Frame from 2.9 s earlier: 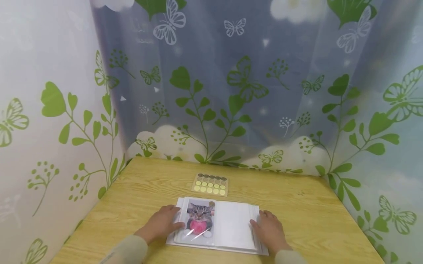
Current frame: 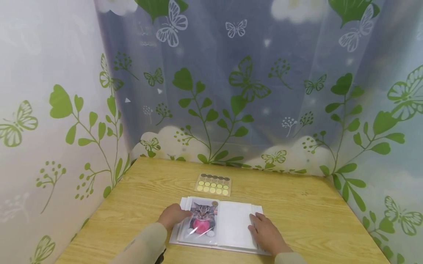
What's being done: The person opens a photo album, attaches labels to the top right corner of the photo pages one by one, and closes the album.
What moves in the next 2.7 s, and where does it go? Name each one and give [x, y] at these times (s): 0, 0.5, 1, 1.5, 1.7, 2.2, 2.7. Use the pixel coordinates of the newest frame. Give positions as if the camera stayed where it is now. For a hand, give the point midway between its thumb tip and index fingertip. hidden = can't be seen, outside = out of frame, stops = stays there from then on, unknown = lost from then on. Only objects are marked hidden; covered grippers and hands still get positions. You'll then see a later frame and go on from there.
white photo album: [219, 225] [219, 225] [219, 224] [216, 222] [216, 221] [222, 221] [231, 224]
left hand: [187, 210] [185, 206] [185, 209] [185, 201] [187, 196] [205, 190] [228, 192]
right hand: [249, 216] [248, 216] [249, 216] [245, 216] [243, 216] [243, 216] [255, 210]

